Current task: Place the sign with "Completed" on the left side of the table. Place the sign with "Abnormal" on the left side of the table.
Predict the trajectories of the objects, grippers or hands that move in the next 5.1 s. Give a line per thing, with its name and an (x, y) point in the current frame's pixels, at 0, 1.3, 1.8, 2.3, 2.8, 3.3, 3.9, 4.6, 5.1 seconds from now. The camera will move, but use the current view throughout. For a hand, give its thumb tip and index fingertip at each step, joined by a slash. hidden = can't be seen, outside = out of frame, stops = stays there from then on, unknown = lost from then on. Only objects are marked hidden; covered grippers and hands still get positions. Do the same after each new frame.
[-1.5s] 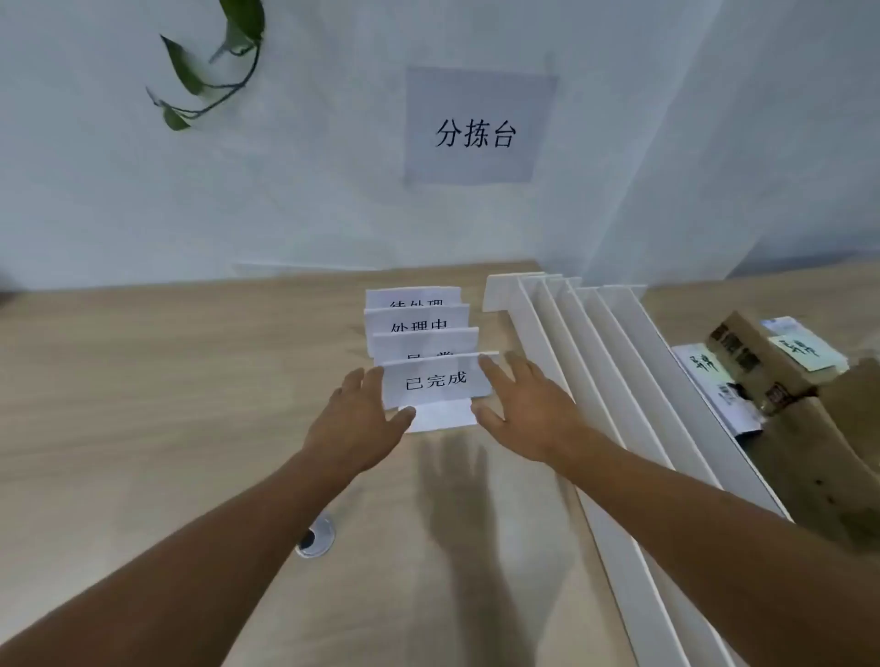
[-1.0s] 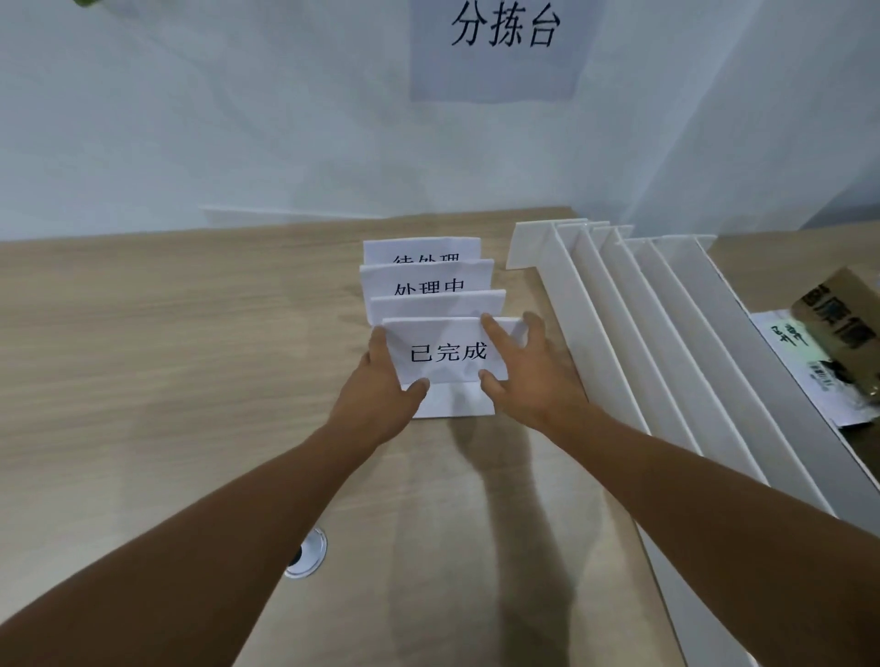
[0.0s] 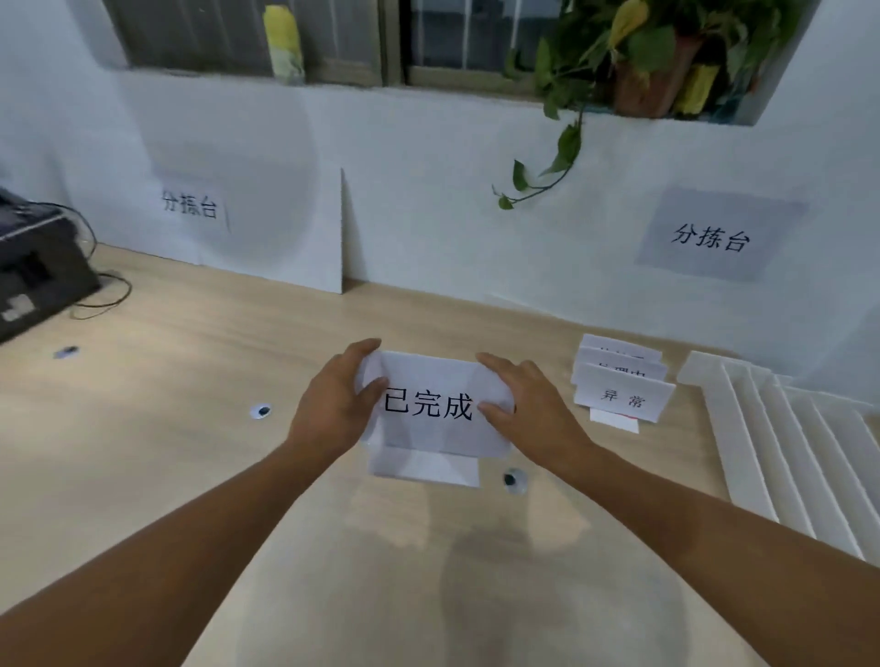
white Completed sign (已完成): (430, 411) outside (8, 301) (108, 297) (131, 309) stops
left hand: (381, 378)/(375, 341) outside outside (89, 289)/(91, 274) (110, 298)/(118, 284) (74, 275)/(86, 260) (83, 363)/(145, 334) (383, 460)/(404, 417) (544, 395)/(545, 372)
right hand: (481, 399)/(480, 352) outside (57, 298)/(67, 267) (137, 297)/(144, 278) (154, 310)/(166, 292) (116, 284)/(140, 264) (65, 429)/(141, 405) (399, 617)/(477, 569) (695, 500)/(730, 454)

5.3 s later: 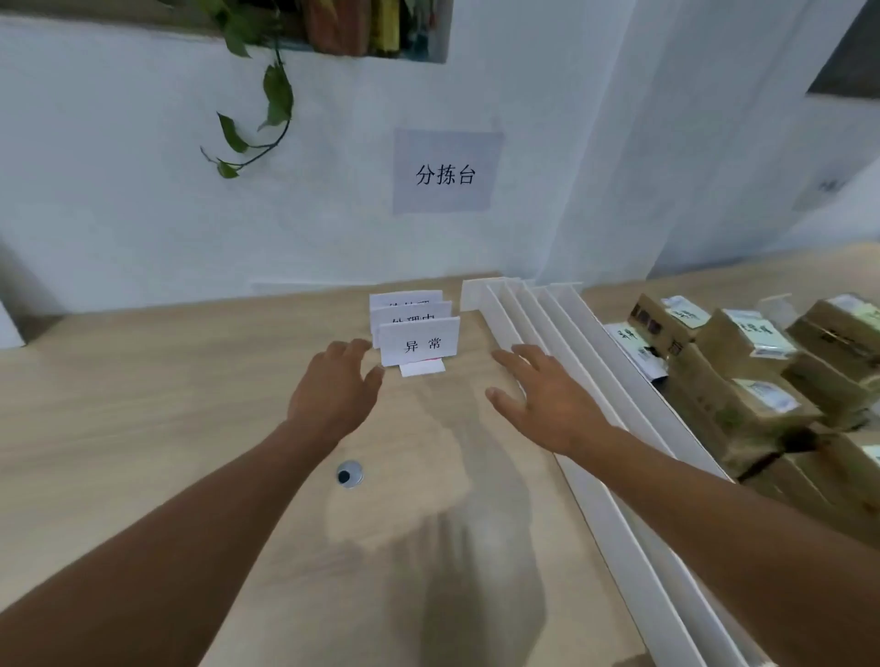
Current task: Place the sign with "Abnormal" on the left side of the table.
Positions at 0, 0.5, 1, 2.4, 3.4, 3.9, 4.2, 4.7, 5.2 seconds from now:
white Abnormal sign (异常): (419, 344) (419, 344) (426, 352) outside outside outside outside outside outside
left hand: (378, 366)/(367, 344) (396, 335)/(379, 315) (393, 344)/(383, 324) unknown
right hand: (493, 386)/(496, 346) (461, 342)/(463, 313) (449, 350)/(453, 317) outside outside outside outside outside (27, 536)/(119, 437)

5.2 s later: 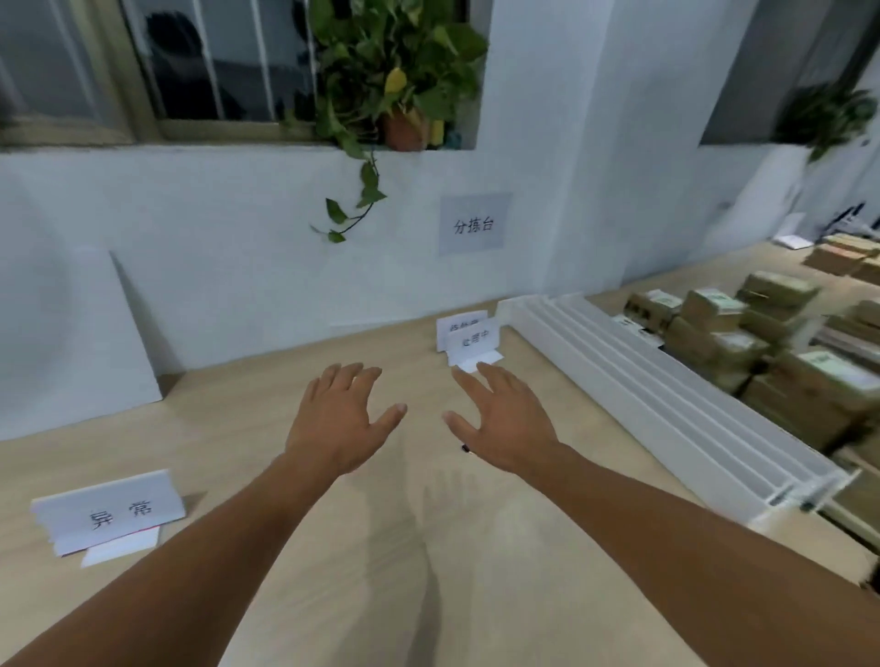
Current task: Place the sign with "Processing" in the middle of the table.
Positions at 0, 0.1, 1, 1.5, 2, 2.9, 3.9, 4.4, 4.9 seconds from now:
white Processing sign (处理中): (473, 341) (473, 341) (473, 341) (473, 341) (476, 342) (483, 347) (427, 410) (348, 431) (341, 445)
left hand: (400, 400)/(377, 363) (469, 400)/(441, 364) (561, 354)/(535, 343) (491, 331)/(472, 319) (470, 341)/(453, 327) (491, 353)/(465, 334) (415, 418)/(387, 389) (322, 441)/(300, 415) (323, 438)/(292, 412)
right hand: (447, 409)/(458, 365) (530, 407)/(537, 363) (617, 354)/(610, 328) (535, 326)/(531, 300) (497, 343)/(495, 318) (497, 338)/(491, 312) (459, 384)/(446, 364) (381, 403)/(372, 389) (381, 415)/(375, 379)

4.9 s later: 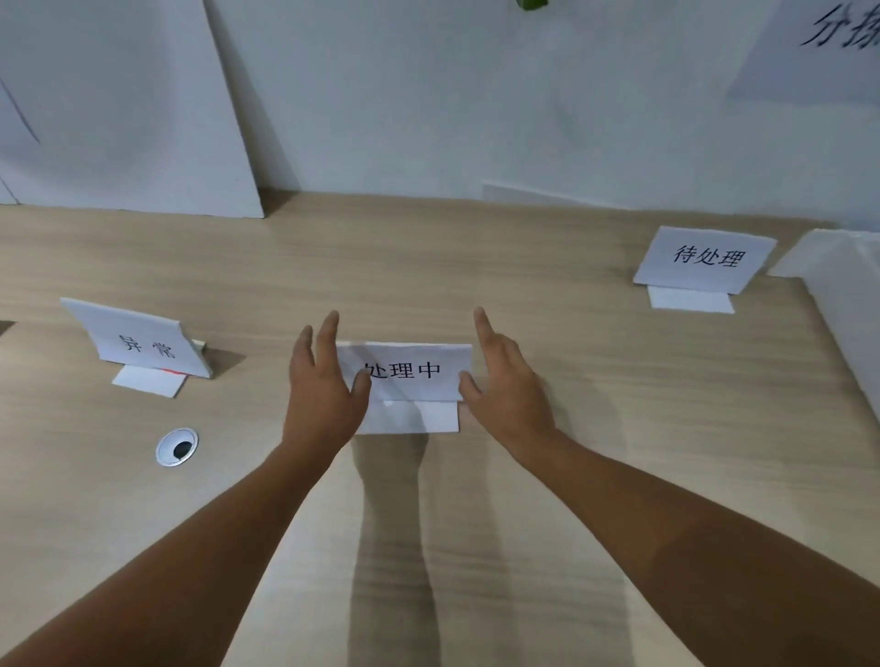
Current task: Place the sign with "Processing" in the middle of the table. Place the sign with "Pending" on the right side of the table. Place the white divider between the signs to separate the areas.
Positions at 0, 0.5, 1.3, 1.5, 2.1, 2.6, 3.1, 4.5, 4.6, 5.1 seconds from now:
white Pending sign (待处理): (703, 264) (703, 264) (731, 278) (747, 327) (709, 398) stops
long white divider: (853, 309) (853, 309) (853, 309) (853, 309) (853, 309) (853, 309) outside (625, 581) (616, 575) (593, 507)
left hand: (363, 371)/(330, 314) (653, 298)/(621, 252) (703, 271)/(683, 222) (720, 328)/(692, 271) (680, 415)/(653, 347) outside outside (638, 628)/(630, 639) (629, 632)/(621, 643) (695, 628)/(601, 559)
right hand: (467, 374)/(481, 310) (809, 317)/(838, 264) (766, 285)/(790, 238) (776, 334)/(804, 284) (728, 418)/(763, 356) outside outside outside outside outside

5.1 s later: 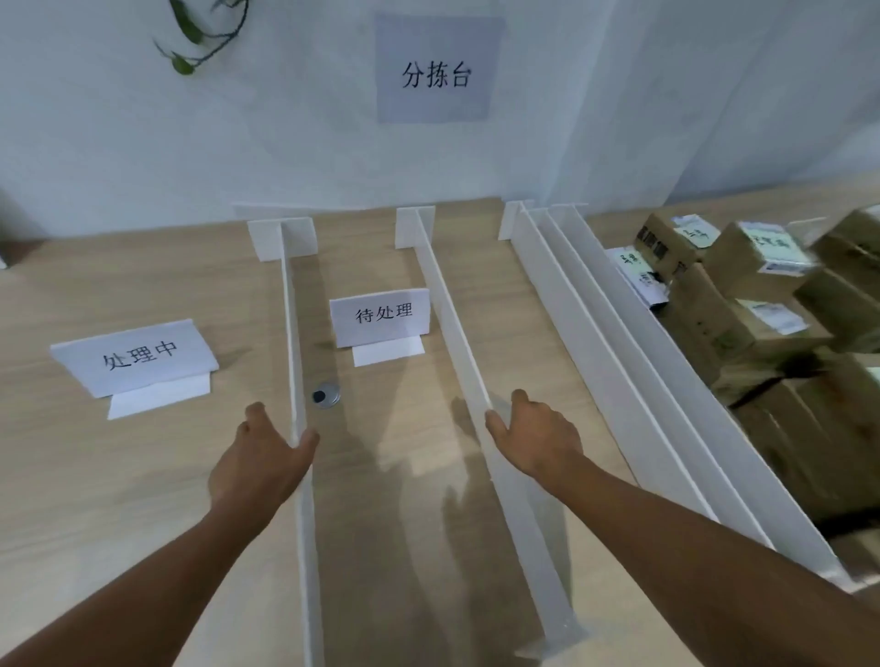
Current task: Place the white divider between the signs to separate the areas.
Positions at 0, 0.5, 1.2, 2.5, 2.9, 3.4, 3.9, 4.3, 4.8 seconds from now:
long white divider: (609, 371) (609, 371) (579, 373) outside outside outside outside outside outside
long white divider: (643, 367) (664, 390) (669, 379) outside outside outside outside outside outside
left hand: (310, 430)/(258, 415) (645, 398)/(611, 394) (623, 380)/(606, 376) outside outside outside outside outside outside/(203, 540)
right hand: (493, 408)/(516, 414) (703, 416)/(713, 415) (726, 393)/(747, 403) outside outside outside outside outside outside

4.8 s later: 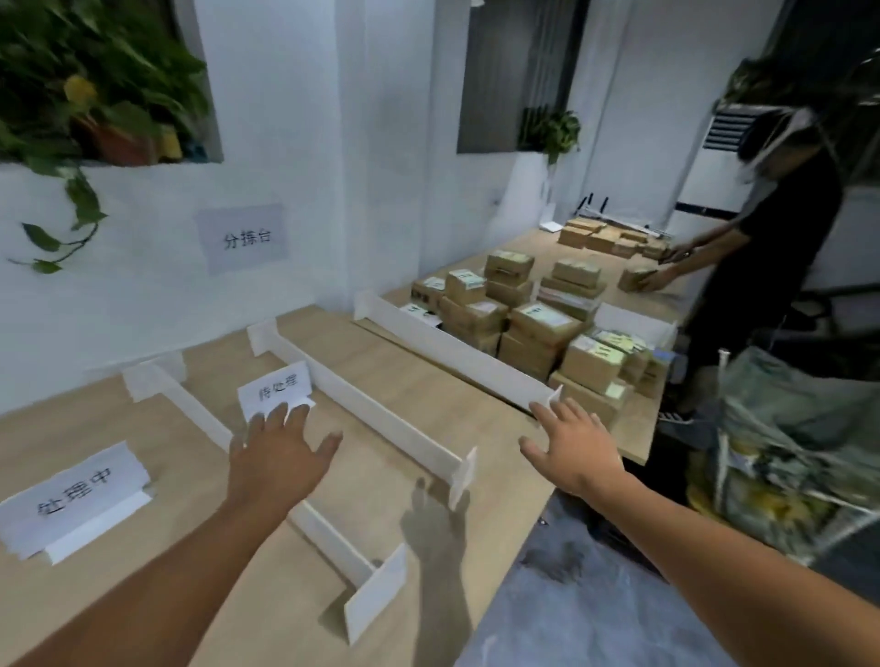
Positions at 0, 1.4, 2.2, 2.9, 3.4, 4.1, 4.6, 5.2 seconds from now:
long white divider: (451, 353) (475, 361) (390, 373) outside hidden hidden hidden hidden
left hand: (337, 429)/(306, 405) (495, 362)/(499, 362) (411, 363)/(413, 371) outside unknown
right hand: (521, 435)/(533, 399) (528, 331)/(518, 322) (474, 327)/(452, 312) outside/(40, 663) unknown

